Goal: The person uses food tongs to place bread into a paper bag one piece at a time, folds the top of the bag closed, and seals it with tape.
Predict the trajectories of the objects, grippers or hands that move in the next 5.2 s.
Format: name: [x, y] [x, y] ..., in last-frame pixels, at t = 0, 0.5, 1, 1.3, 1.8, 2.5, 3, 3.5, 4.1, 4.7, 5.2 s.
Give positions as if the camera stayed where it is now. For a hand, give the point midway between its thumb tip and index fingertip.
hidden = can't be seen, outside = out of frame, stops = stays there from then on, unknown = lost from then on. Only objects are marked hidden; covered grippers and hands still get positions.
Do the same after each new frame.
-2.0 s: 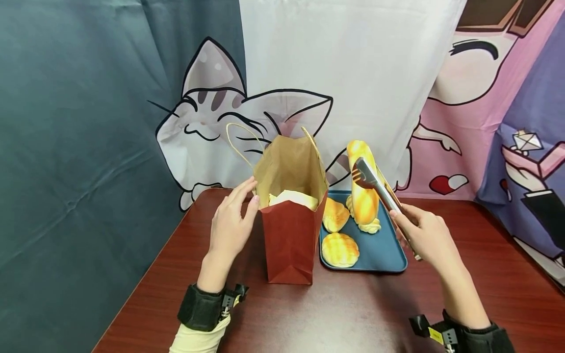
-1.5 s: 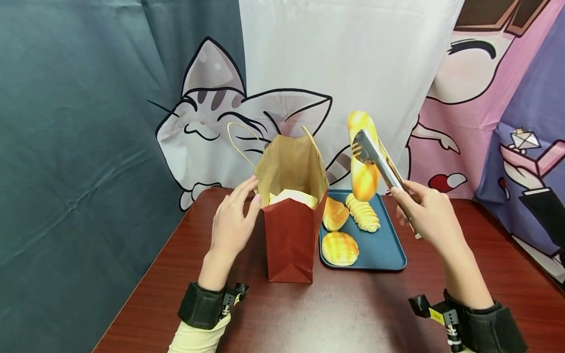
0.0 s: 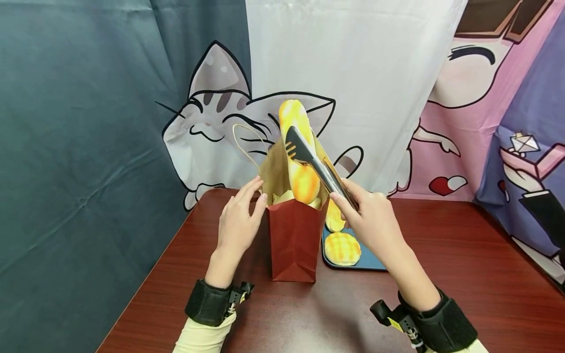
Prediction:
metal food tongs: [323, 172] [321, 186] [327, 189] [329, 190] [332, 187] [389, 179] [393, 198] [390, 218] [387, 226] [387, 229] [383, 234]
long baguette bread: [299, 151] [297, 164] [303, 168] [305, 169] [296, 183] stops
right hand: [324, 192] [324, 203] [330, 209] [332, 212] [337, 206] [386, 199] [392, 211] [389, 228] [387, 239] [388, 239] [389, 245]

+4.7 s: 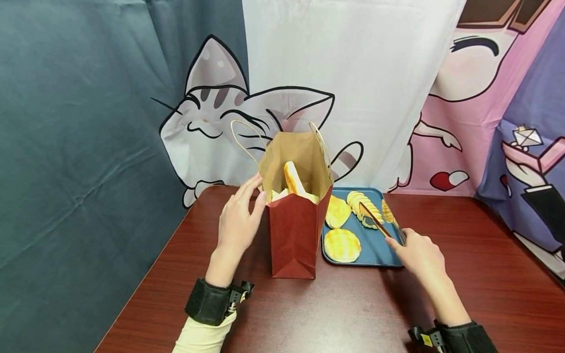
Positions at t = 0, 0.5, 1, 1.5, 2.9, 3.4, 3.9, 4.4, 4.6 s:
metal food tongs: [387, 226] [383, 230] [384, 231] [386, 231] [389, 221] [389, 217] [388, 211] [387, 207] [386, 203]
ridged spiral bread roll: [365, 210] [365, 210] [365, 210] [367, 209] [369, 202] [369, 195] [366, 184] [366, 177] [364, 173]
right hand: [388, 236] [389, 242] [387, 242] [388, 242] [390, 233] [391, 230] [391, 225] [388, 221] [388, 221]

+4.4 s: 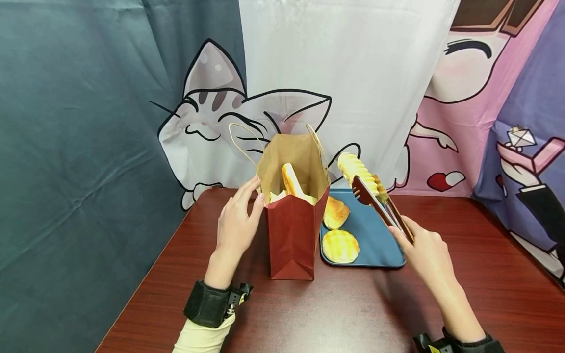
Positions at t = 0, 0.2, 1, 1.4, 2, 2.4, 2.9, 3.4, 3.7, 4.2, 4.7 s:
metal food tongs: [384, 207] [383, 204] [380, 191] [376, 183] [369, 180] [356, 181] [340, 187] [331, 192] [329, 196] stops
ridged spiral bread roll: [358, 176] [357, 171] [352, 148] [348, 135] [337, 128] [319, 127] [301, 137] [293, 143] [290, 150] [287, 156] [287, 156]
right hand: [385, 221] [385, 221] [383, 209] [382, 204] [374, 201] [362, 202] [347, 209] [339, 213] [335, 217] stops

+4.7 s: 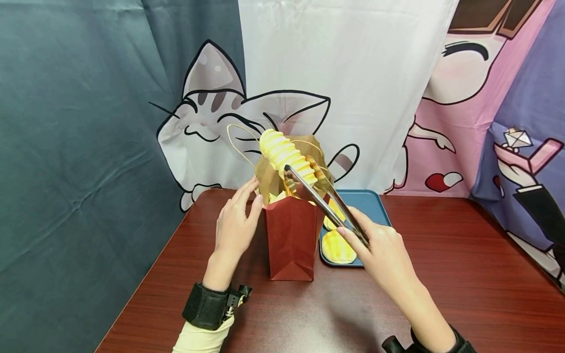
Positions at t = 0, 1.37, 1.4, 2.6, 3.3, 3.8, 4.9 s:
metal food tongs: [328, 200] [331, 199] [332, 198] [374, 223] [368, 252] [369, 255] [371, 258]
ridged spiral bread roll: [287, 157] [287, 184] [287, 183] [272, 189] stops
right hand: [335, 219] [339, 218] [340, 218] [379, 238] [374, 267] [374, 271] [373, 277]

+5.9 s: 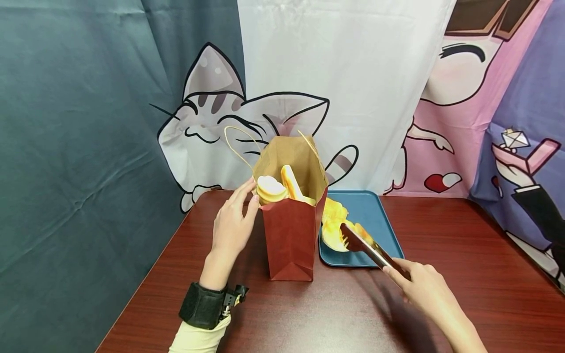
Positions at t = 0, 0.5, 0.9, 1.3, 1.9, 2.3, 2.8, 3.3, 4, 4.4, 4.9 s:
metal food tongs: [373, 248] [375, 241] [375, 239] [379, 231] [383, 221] [385, 211] [386, 199] [381, 190] [371, 185] [354, 187] [344, 194]
round checkered bun: [340, 235] [342, 226] [342, 223] [343, 213] [347, 200] [349, 187] [348, 169] [342, 156] [328, 148] [311, 152] [300, 162]
right hand: [374, 267] [378, 260] [378, 256] [381, 248] [385, 240] [387, 235] [389, 224] [384, 216] [375, 211] [359, 212] [350, 216]

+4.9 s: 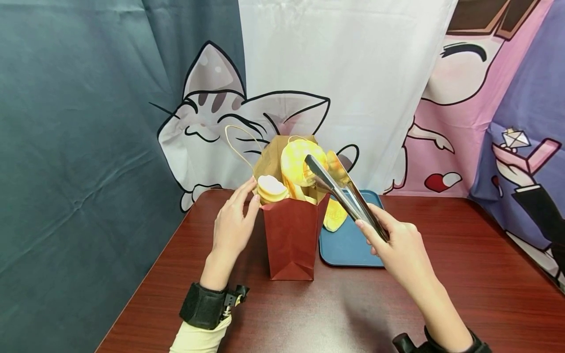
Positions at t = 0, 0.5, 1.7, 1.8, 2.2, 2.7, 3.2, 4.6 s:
metal food tongs: [345, 193] [347, 192] [338, 192] [339, 182] [364, 189] [367, 199] [351, 229] [350, 234]
round checkered bun: [303, 162] [296, 176] [288, 181] stops
right hand: [351, 216] [353, 216] [342, 201] [347, 198] [367, 207] [371, 215] [356, 241] [358, 246]

